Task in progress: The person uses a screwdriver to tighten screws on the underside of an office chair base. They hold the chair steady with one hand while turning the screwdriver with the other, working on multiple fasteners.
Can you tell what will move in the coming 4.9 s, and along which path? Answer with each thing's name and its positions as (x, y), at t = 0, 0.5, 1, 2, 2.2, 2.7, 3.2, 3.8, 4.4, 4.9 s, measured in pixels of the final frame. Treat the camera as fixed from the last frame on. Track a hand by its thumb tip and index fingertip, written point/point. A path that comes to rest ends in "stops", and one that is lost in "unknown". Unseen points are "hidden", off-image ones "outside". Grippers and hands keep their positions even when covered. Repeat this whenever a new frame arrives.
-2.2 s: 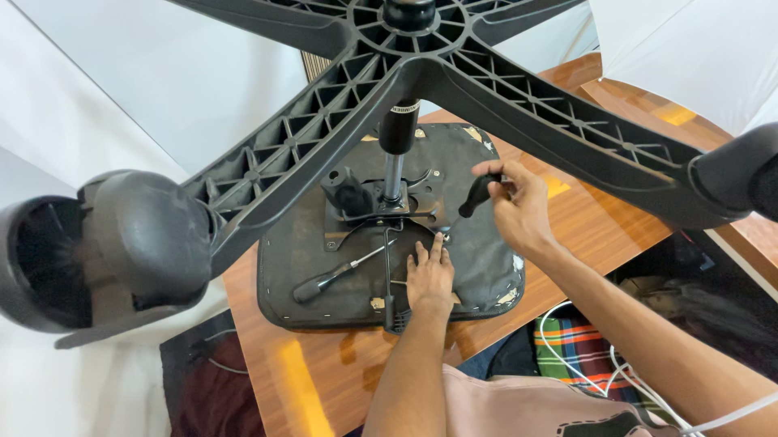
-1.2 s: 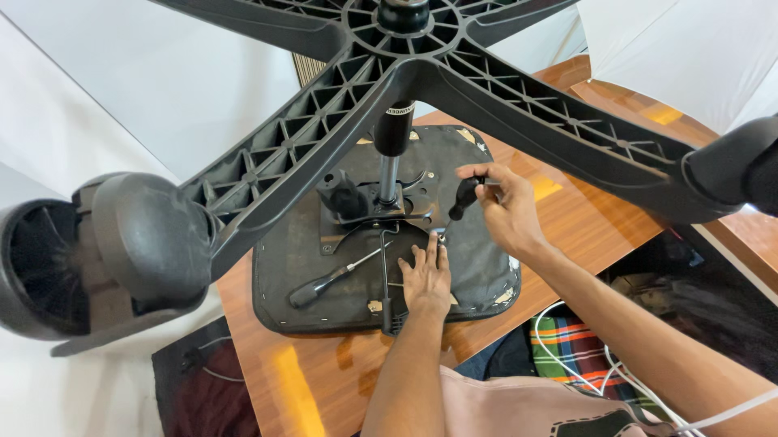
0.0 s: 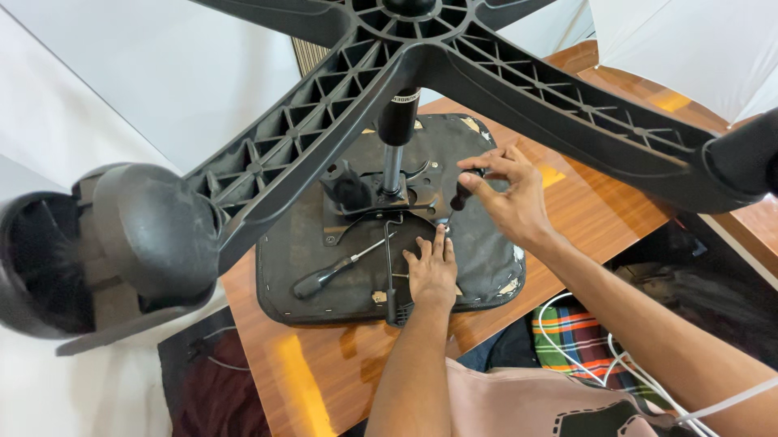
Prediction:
small silver screw: (445, 227) (445, 228) (447, 226) (438, 221) (437, 222) (449, 216) stops
left hand: (451, 292)/(447, 236) (443, 279)/(446, 236) (442, 278)/(446, 237) (438, 265)/(441, 233) (439, 262)/(442, 233) (437, 268)/(447, 233) (439, 274)/(449, 231) (444, 283)/(448, 234) (439, 271)/(446, 235) (437, 274)/(444, 234)
right hand: (467, 180)/(462, 163) (460, 182)/(460, 165) (462, 182)/(452, 163) (477, 177)/(468, 172) (472, 176)/(481, 167) (484, 186)/(464, 163) (495, 180)/(470, 159) (482, 178)/(465, 164) (463, 186)/(457, 167) (453, 184)/(450, 162)

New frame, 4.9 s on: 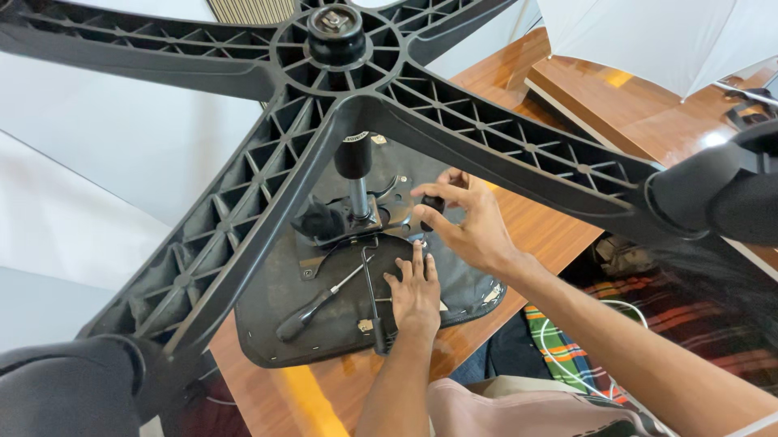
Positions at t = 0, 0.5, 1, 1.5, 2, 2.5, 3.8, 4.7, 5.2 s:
right hand: (423, 213)/(416, 192) (420, 212)/(410, 193) (423, 206)/(416, 192) (424, 208)/(414, 193) (429, 205)/(423, 188) (427, 211)/(419, 191) (444, 205)/(432, 185) (442, 198)/(425, 186) (456, 206)/(426, 187)

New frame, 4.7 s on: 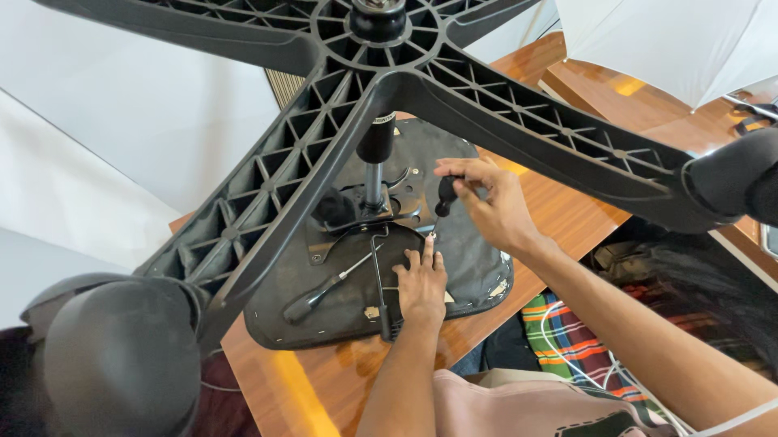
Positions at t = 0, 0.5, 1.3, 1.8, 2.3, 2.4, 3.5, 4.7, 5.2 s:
black-handled screwdriver: (444, 202) (446, 202) (447, 202) (449, 200) (446, 201) (445, 203) (444, 203) (463, 203) (462, 204)
right hand: (457, 187)/(440, 174) (469, 196)/(441, 176) (460, 198)/(442, 171) (459, 188)/(448, 169) (455, 190)/(444, 165) (458, 192)/(440, 176) (455, 189)/(434, 176) (456, 198)/(466, 180) (453, 199)/(465, 180)

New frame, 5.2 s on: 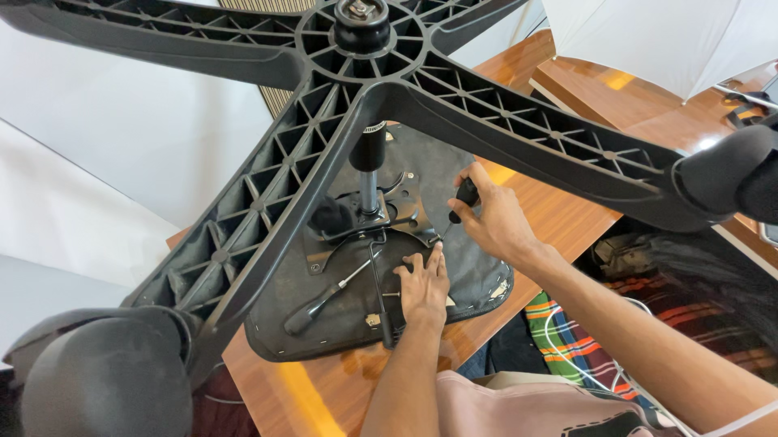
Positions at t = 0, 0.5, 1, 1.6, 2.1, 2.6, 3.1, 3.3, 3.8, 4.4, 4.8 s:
black-handled screwdriver: (459, 209) (468, 207) (472, 210) (475, 210) (497, 190) (518, 218) (540, 200) (442, 252) (478, 229) (509, 248) (504, 246)
black office chair: (368, 177) (368, 177) (368, 177) (368, 177) (370, 168) (363, 158) (376, 171) (392, 158) stops
screwdriver with black and grey handle: (326, 297) (326, 297) (326, 297) (326, 297) (326, 297) (326, 297) (326, 297) (326, 297) (326, 297) (408, 275) (374, 283)
small silver screw: (438, 240) (437, 237) (430, 185) stops
left hand: (430, 288)/(438, 252) (437, 291)/(436, 256) (445, 301)/(441, 281) (420, 266)/(420, 269) (304, 327)/(264, 323) (284, 315)/(279, 311) (344, 333)/(324, 331) (376, 336)/(359, 333) (439, 360)/(434, 360) (430, 294)/(430, 283) (439, 274)/(427, 268)
right hand: (450, 204)/(461, 185) (463, 205)/(474, 180) (470, 208)/(482, 187) (470, 211)/(484, 183) (508, 182)/(526, 155) (526, 200)/(540, 185) (516, 211)/(527, 193) (511, 214)/(520, 195) (485, 216)/(504, 197) (504, 239)/(524, 229) (505, 229)/(524, 232)

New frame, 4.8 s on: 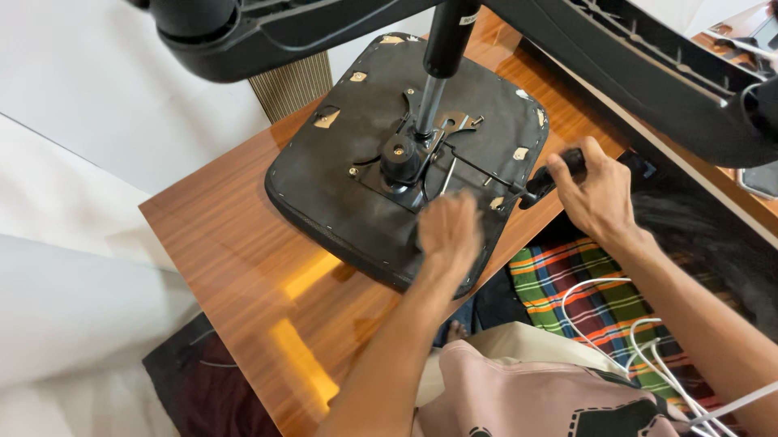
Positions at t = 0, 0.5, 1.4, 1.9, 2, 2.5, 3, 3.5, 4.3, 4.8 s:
black-handled screwdriver: (550, 178) (540, 176) (521, 170) (514, 182) (517, 179) (521, 182) (522, 183) (525, 182) (512, 184) (504, 194)
black office chair: (433, 91) (434, 86) (412, 88) stops
left hand: (480, 211)/(466, 206) (658, 50)/(661, 82) (486, 259)/(485, 216) (477, 267)/(482, 211) (477, 266)/(483, 211) (475, 260)/(475, 217) (471, 263)/(472, 220) (470, 257)/(471, 221) (475, 258)/(476, 236) (475, 260)/(476, 235)
right hand: (552, 160)/(570, 163) (546, 168)/(551, 140) (519, 177)/(521, 157) (516, 162)/(532, 157) (524, 181)/(523, 163) (532, 195)/(523, 178) (537, 190)/(522, 169) (539, 183)/(524, 169) (504, 188)/(525, 177) (512, 180)/(534, 177)

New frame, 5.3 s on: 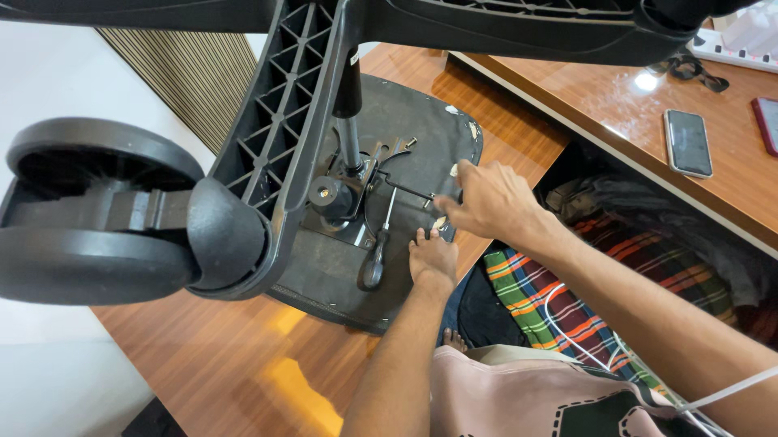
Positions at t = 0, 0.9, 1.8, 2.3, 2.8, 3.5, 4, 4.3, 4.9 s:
left hand: (446, 274)/(445, 249) (443, 268)/(445, 227) (444, 256)/(447, 249) stops
right hand: (448, 205)/(470, 189) (463, 206)/(459, 192) (457, 197)/(473, 174) (476, 211)/(467, 196) (479, 209)/(466, 196) (473, 212)/(463, 198) (474, 205)/(466, 186) (456, 207)/(465, 186) (458, 204)/(464, 179)

